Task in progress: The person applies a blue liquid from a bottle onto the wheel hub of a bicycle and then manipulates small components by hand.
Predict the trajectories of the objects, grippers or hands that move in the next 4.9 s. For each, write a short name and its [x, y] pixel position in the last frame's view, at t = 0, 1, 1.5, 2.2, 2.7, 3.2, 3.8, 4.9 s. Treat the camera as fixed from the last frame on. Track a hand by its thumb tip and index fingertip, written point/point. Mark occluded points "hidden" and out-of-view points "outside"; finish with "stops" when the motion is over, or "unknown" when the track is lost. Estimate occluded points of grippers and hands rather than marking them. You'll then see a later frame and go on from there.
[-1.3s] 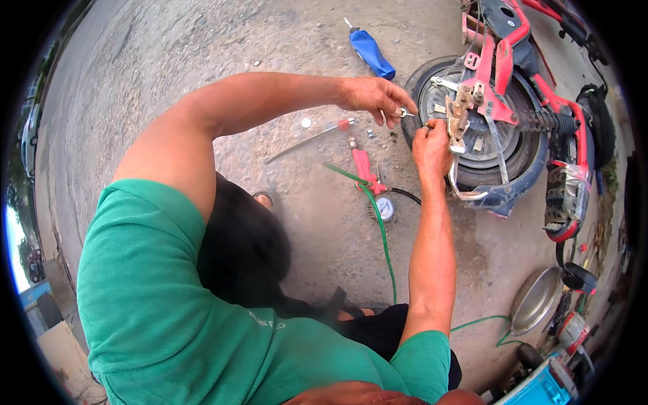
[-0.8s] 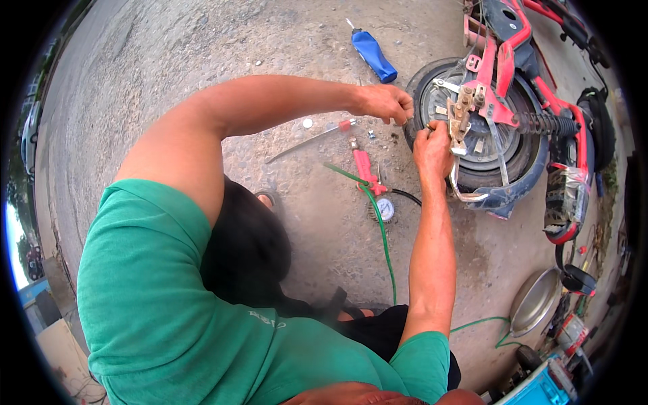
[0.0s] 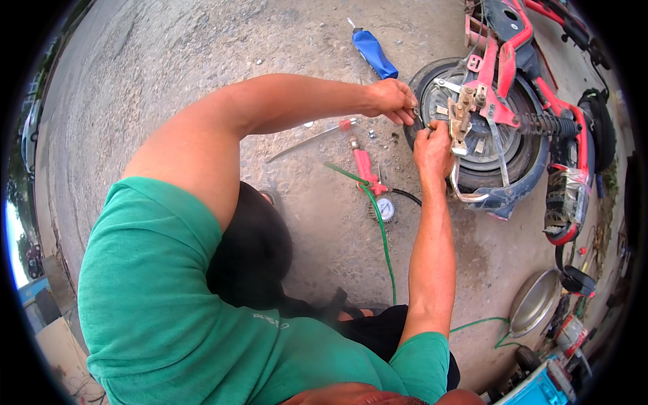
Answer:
left hand: [416, 103]/[415, 106] [419, 107]/[417, 112] [419, 107]/[416, 114] [420, 104]/[416, 111] [420, 107]/[416, 113] [420, 107]/[417, 112] [417, 118]/[416, 117] [417, 119]/[419, 119]

